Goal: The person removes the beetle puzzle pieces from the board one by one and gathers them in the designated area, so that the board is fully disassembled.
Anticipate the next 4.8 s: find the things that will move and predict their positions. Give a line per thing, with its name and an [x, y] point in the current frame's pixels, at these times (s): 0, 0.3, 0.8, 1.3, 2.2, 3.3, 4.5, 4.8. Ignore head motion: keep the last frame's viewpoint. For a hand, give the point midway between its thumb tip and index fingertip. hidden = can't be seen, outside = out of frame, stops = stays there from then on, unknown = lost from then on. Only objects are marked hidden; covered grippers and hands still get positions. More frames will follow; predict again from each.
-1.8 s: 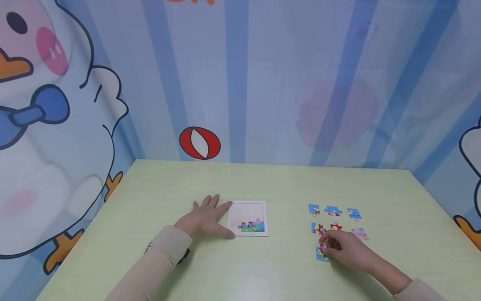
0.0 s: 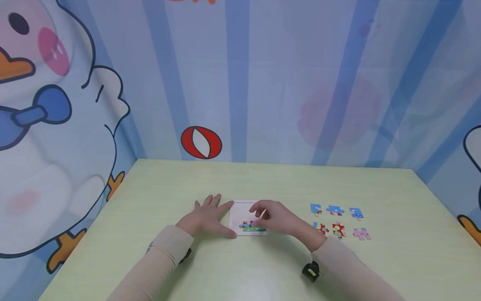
green-edged puzzle piece with small colorful figures: [249, 227] [249, 227] [247, 225] [247, 225] [247, 224] [248, 225] [278, 219] [294, 225]
right hand: [251, 213] [246, 215] [246, 218] [246, 221] [247, 222] [247, 217] [275, 210] [290, 216]

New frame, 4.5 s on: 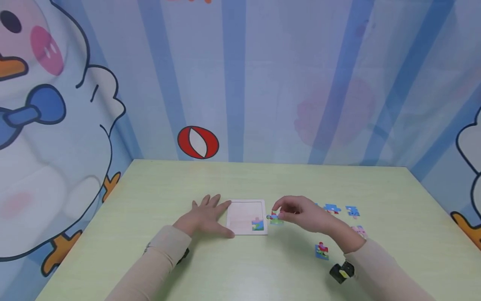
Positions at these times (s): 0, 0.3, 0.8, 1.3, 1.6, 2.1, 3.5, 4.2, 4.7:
green-edged puzzle piece with small colorful figures: [276, 218] [292, 224] [319, 233] [337, 242] [340, 248] [343, 253] stops
right hand: [272, 209] [287, 215] [312, 224] [329, 232] [331, 237] [333, 240] [330, 236] [294, 216] [269, 212]

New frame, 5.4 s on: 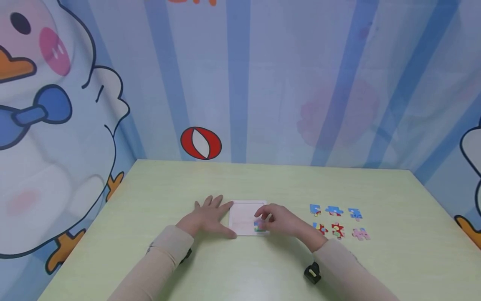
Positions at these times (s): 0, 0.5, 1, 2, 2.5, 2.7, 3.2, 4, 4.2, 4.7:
pink, blue and green corner puzzle piece: [259, 225] [259, 224] [259, 224] [260, 223] [259, 224] [260, 224] [266, 224] [325, 236] [338, 240] [362, 251]
right hand: [256, 217] [254, 219] [254, 220] [254, 221] [254, 219] [254, 218] [261, 217] [312, 226] [324, 230] [345, 239]

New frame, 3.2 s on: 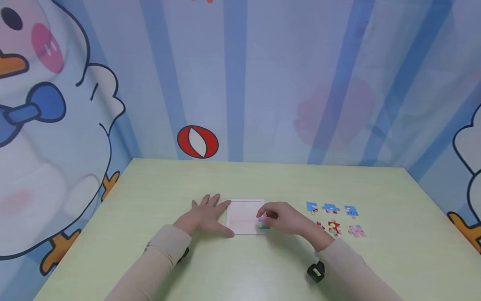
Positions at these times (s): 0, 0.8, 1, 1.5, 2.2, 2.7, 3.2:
pink, blue and green corner puzzle piece: [264, 222] [322, 233] [334, 237] [358, 247] [365, 254] [365, 255] hidden
right hand: [259, 215] [309, 224] [321, 227] [341, 236] [352, 241] [350, 241] unknown

